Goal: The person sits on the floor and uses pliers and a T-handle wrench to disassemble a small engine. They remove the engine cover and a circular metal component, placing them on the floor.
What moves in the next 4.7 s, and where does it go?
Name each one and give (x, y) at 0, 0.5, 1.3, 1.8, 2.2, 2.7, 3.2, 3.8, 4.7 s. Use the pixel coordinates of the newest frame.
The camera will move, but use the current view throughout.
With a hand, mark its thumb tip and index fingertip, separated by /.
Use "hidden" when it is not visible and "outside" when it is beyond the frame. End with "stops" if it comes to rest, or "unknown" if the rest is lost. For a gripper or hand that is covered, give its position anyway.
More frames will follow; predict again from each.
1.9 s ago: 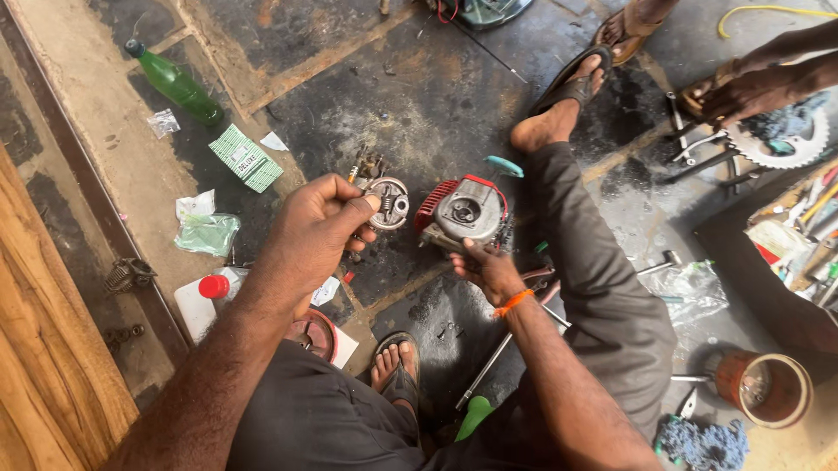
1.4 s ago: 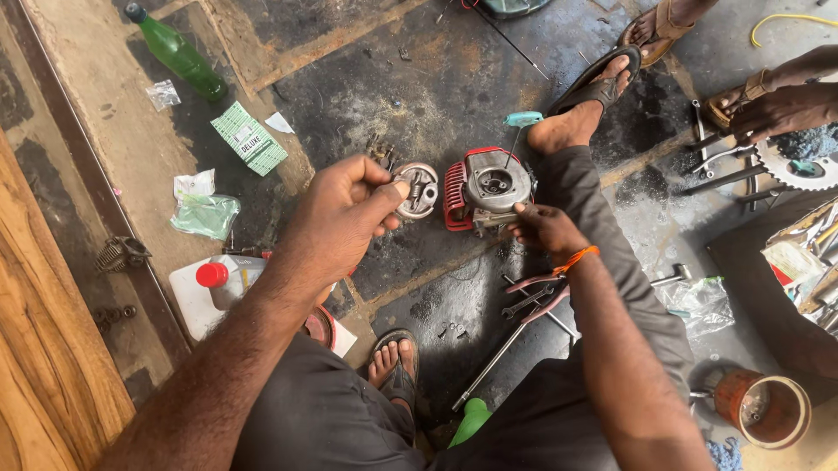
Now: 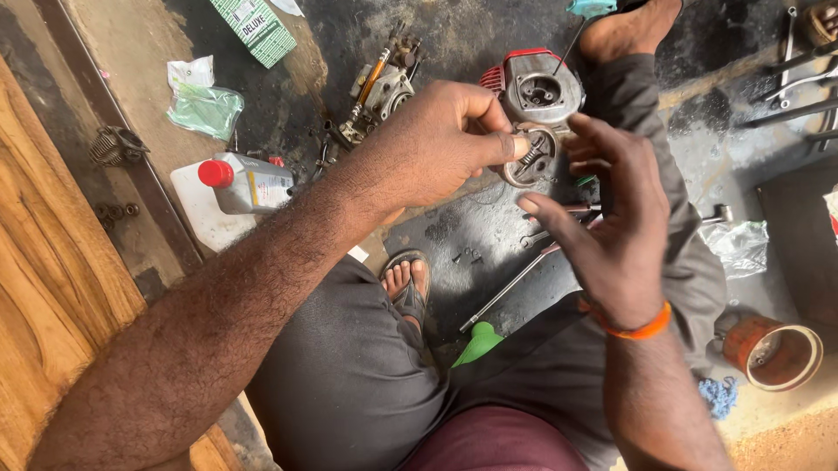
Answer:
round metal clutch with spring: (530, 156) (538, 156) (544, 163) (546, 165) (543, 168) (482, 147) (406, 130) (400, 129) (399, 129)
left hand: (526, 147)/(503, 158) (518, 143)/(512, 160) (528, 151)/(514, 159) (526, 141)/(516, 159) (525, 141)/(514, 161) (452, 152)/(429, 132) (204, 321)/(215, 296) (201, 338)/(220, 311) (196, 338)/(217, 312)
right hand: (521, 207)/(576, 132) (516, 197)/(574, 125) (520, 207)/(578, 137) (521, 207)/(583, 137) (517, 209)/(578, 138) (473, 185)/(501, 122) (392, 147)/(407, 116) (385, 146)/(401, 112) (383, 145)/(400, 115)

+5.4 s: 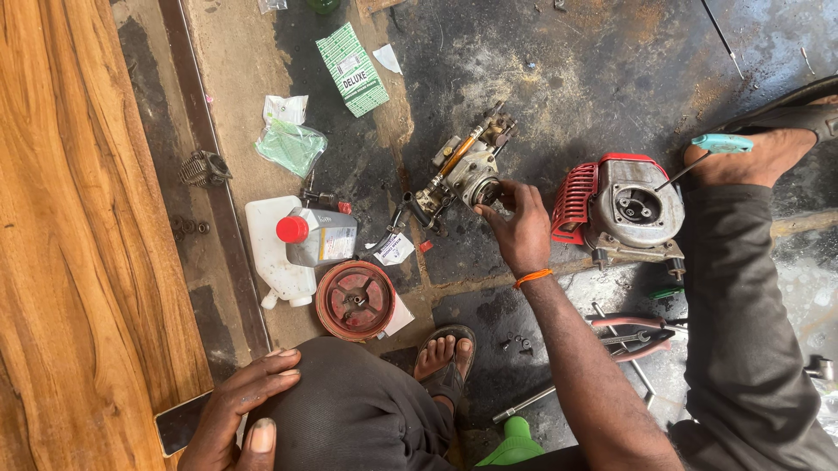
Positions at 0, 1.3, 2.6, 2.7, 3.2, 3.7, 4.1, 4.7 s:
round metal clutch with spring: (496, 196) (497, 194) (498, 194) (499, 195) (522, 192) (670, 352) outside outside
left hand: (264, 409)/(286, 377) (263, 409)/(286, 378) (264, 407)/(288, 376) (265, 406)/(288, 375) (291, 393)/(312, 358) (519, 262)/(520, 237) (528, 230)/(523, 203) (531, 309)/(536, 261)
right hand: (475, 210)/(501, 185) (475, 209)/(502, 186) (479, 208)/(503, 185) (480, 207)/(503, 184) (503, 208)/(522, 187) (690, 368)/(666, 321) outside outside

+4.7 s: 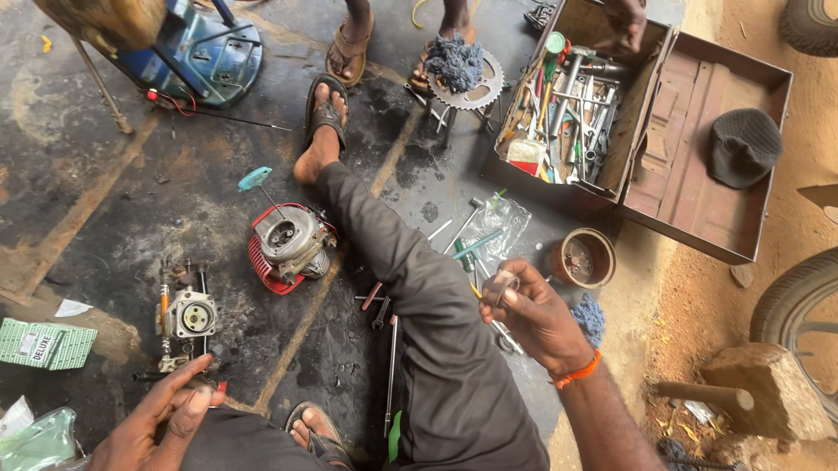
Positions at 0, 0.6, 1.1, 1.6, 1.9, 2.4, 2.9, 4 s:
round metal clutch with spring: (499, 289) (486, 290) (484, 304) (472, 288) (466, 279) (470, 273) (502, 281) hidden
brown sanding disc: hidden hidden (455, 144) (455, 144) (455, 144) (434, 143) (405, 154) (338, 333)
left hand: (198, 393)/(196, 362) (232, 414)/(196, 376) (269, 429)/(212, 387) (265, 430)/(215, 389) (276, 355)/(257, 317) (405, 136)/(405, 157) (406, 150)/(403, 139) (350, 308)/(353, 280)
right hand: (509, 293)/(501, 276) (496, 291)/(486, 277) (497, 313)/(488, 297) (486, 290)/(469, 281) (512, 262)/(470, 271) (526, 255)/(473, 267) (505, 274)/(495, 275) (406, 311)/(396, 309)

